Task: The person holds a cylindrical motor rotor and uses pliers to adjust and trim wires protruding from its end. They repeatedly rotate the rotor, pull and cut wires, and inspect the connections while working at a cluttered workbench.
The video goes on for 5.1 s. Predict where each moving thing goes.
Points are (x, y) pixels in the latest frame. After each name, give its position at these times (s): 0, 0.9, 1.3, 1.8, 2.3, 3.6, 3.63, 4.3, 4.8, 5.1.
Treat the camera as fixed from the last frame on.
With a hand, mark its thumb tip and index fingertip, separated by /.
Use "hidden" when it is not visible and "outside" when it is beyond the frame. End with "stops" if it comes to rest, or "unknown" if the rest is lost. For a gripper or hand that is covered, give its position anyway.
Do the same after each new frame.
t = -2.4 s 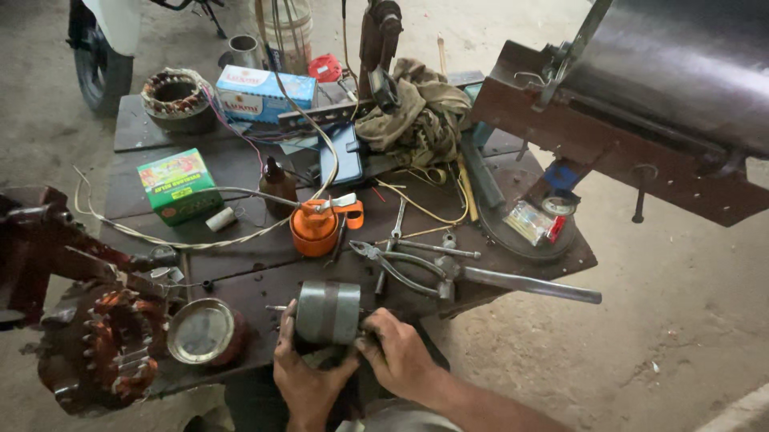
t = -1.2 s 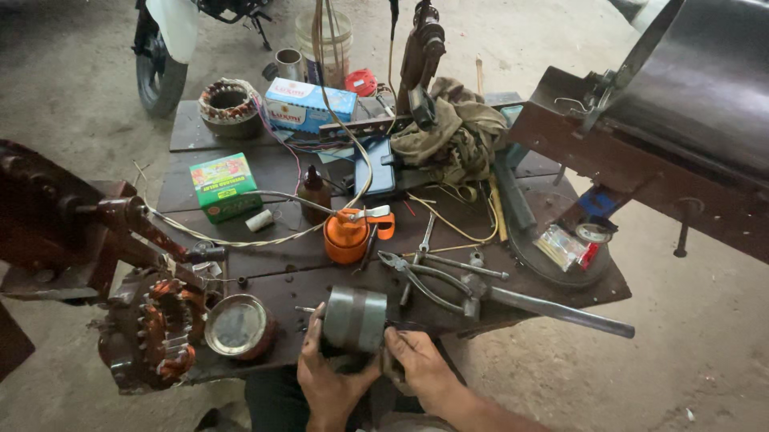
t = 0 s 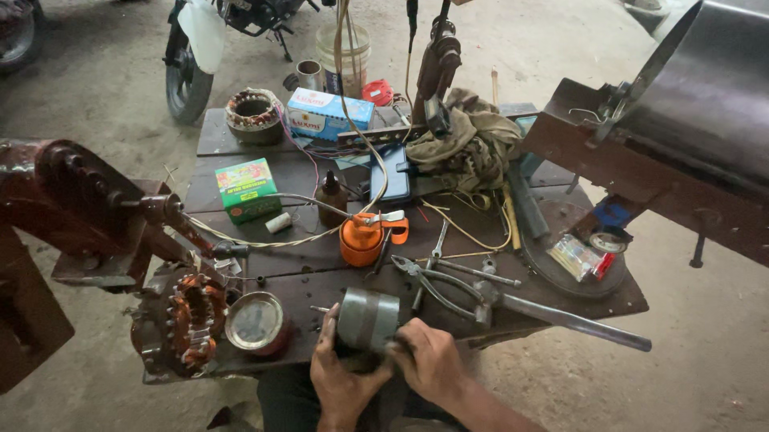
grey cylindrical motor: (368, 320) (366, 318) (363, 318) (363, 315) (357, 311) (357, 311) (357, 310) (354, 309) (351, 314) (364, 318)
left hand: (394, 353)/(333, 321) (394, 354)/(332, 320) (389, 349)/(329, 324) (391, 350)/(327, 317) (386, 344)/(322, 314) (385, 343)/(324, 313) (385, 343)/(324, 312) (382, 340)/(321, 317) (356, 345)/(317, 300) (374, 352)/(334, 300)
right hand: (391, 345)/(401, 334) (393, 349)/(400, 337) (394, 337)/(400, 350) (387, 334)/(400, 337) (385, 336)/(395, 332) (382, 329)/(392, 327) (383, 331)/(392, 327) (379, 333)/(390, 334) (384, 354)/(393, 346) (389, 361)/(403, 353)

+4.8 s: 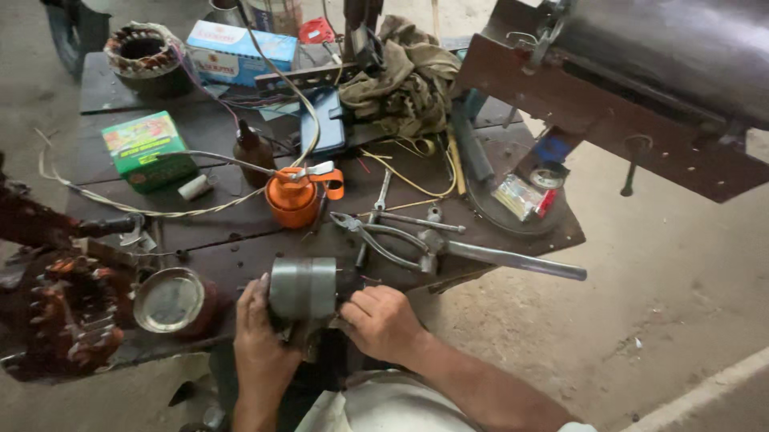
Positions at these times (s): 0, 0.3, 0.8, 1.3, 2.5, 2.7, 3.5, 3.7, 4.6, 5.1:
grey cylindrical motor: (303, 288) (317, 291) (310, 282) (312, 268) (312, 273) (313, 276) (338, 267) (340, 265) (319, 271) (318, 272)
long thin bolt: hidden hidden hidden hidden hidden hidden (290, 288) (289, 290) (269, 287) (280, 291)
left hand: (311, 318)/(263, 277) (331, 324)/(281, 276) (315, 314)/(286, 272) (324, 311)/(279, 254) (227, 303)/(227, 297) (235, 276)/(242, 270) (275, 293)/(251, 282) (285, 295)/(264, 282) (278, 290)/(260, 274) (263, 289)/(272, 283)
right hand: (341, 325)/(349, 316) (347, 331)/(360, 322) (440, 181)/(445, 174) (447, 171)/(455, 165) (333, 306)/(312, 241) (334, 305)/(319, 245) (343, 301)/(358, 239) (343, 299)/(358, 237) (332, 304)/(326, 239) (334, 306)/(325, 239)

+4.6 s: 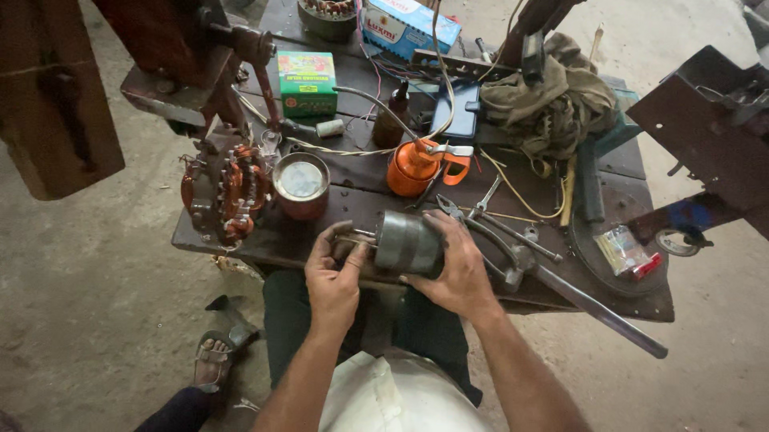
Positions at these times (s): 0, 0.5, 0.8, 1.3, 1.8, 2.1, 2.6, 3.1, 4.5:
grey cylindrical motor: (407, 244) (406, 244) (404, 244) (404, 244) (403, 245) (402, 242) (403, 243) (387, 243) (392, 248)
left hand: (364, 247)/(352, 227) (350, 241)/(357, 239) (349, 238)/(359, 244) (354, 243)/(361, 230) (351, 233)/(358, 238) (357, 236)/(363, 227) (370, 245)/(364, 237) (412, 278)/(356, 224) (410, 289)/(367, 224)
right hand: (406, 279)/(428, 216) (408, 281)/(426, 217) (409, 285)/(413, 216) (406, 282)/(414, 213) (407, 283)/(413, 214) (406, 283)/(415, 213) (401, 282)/(420, 214) (401, 276)/(418, 220) (554, 242)/(545, 227)

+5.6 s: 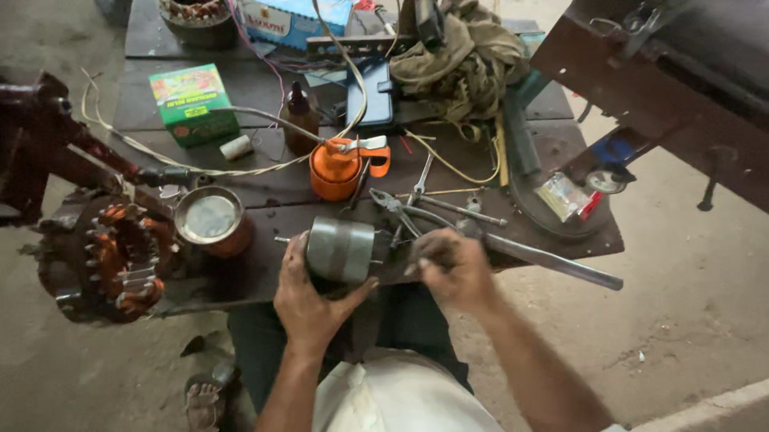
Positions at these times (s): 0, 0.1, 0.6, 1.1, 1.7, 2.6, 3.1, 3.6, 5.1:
right hand: (425, 262)/(420, 254) (398, 269)/(398, 261) (389, 267)/(389, 262) (379, 272)/(383, 260) (373, 270)/(377, 256) (484, 199)/(490, 189) (488, 193)/(487, 184) (390, 274)/(390, 259) (366, 288)/(385, 275)

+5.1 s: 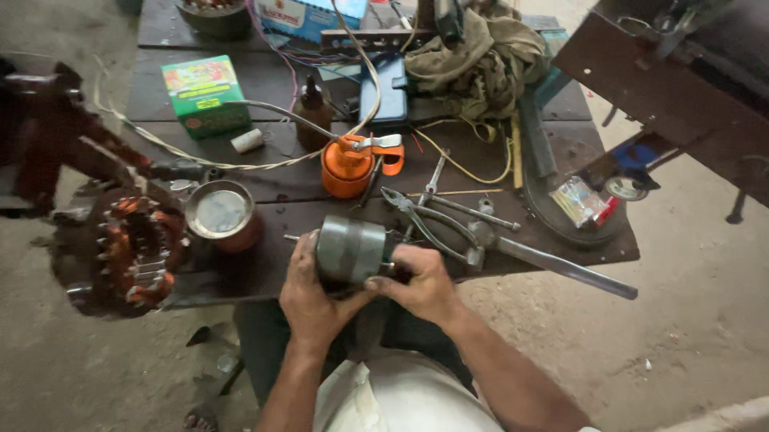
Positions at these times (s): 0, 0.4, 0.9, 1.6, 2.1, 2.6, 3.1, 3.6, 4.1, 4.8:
left hand: (376, 279)/(317, 235) (379, 282)/(314, 233) (379, 281)/(318, 233) (376, 288)/(318, 239) (380, 293)/(321, 245) (380, 296)/(320, 247) (378, 287)/(317, 239) (372, 281)/(312, 232) stops
right hand: (370, 283)/(390, 270) (376, 280)/(398, 268) (376, 287)/(380, 269) (380, 291)/(378, 267) (378, 289)/(385, 281) (381, 284)/(389, 277) (371, 275)/(388, 265) (373, 272)/(388, 254) (377, 246)/(385, 250) (379, 249)/(383, 262)

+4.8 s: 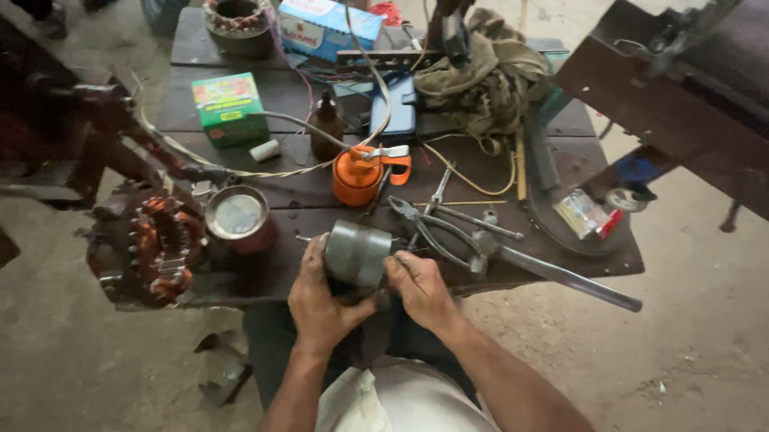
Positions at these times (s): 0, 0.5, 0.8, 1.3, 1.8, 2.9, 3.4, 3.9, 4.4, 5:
steel combination pliers: (430, 227) (424, 223) (481, 235) (420, 289) (414, 305) (412, 307) (414, 307) (414, 308) (410, 304) (412, 294)
right hand: (390, 264)/(393, 277) (431, 243)/(444, 224) (460, 245)/(463, 233) (445, 310)/(443, 284) (440, 328)/(441, 297) (436, 337)/(439, 311) (436, 340)/(432, 310) (436, 346)/(429, 343) (434, 346)/(437, 321) (438, 330)/(450, 300)

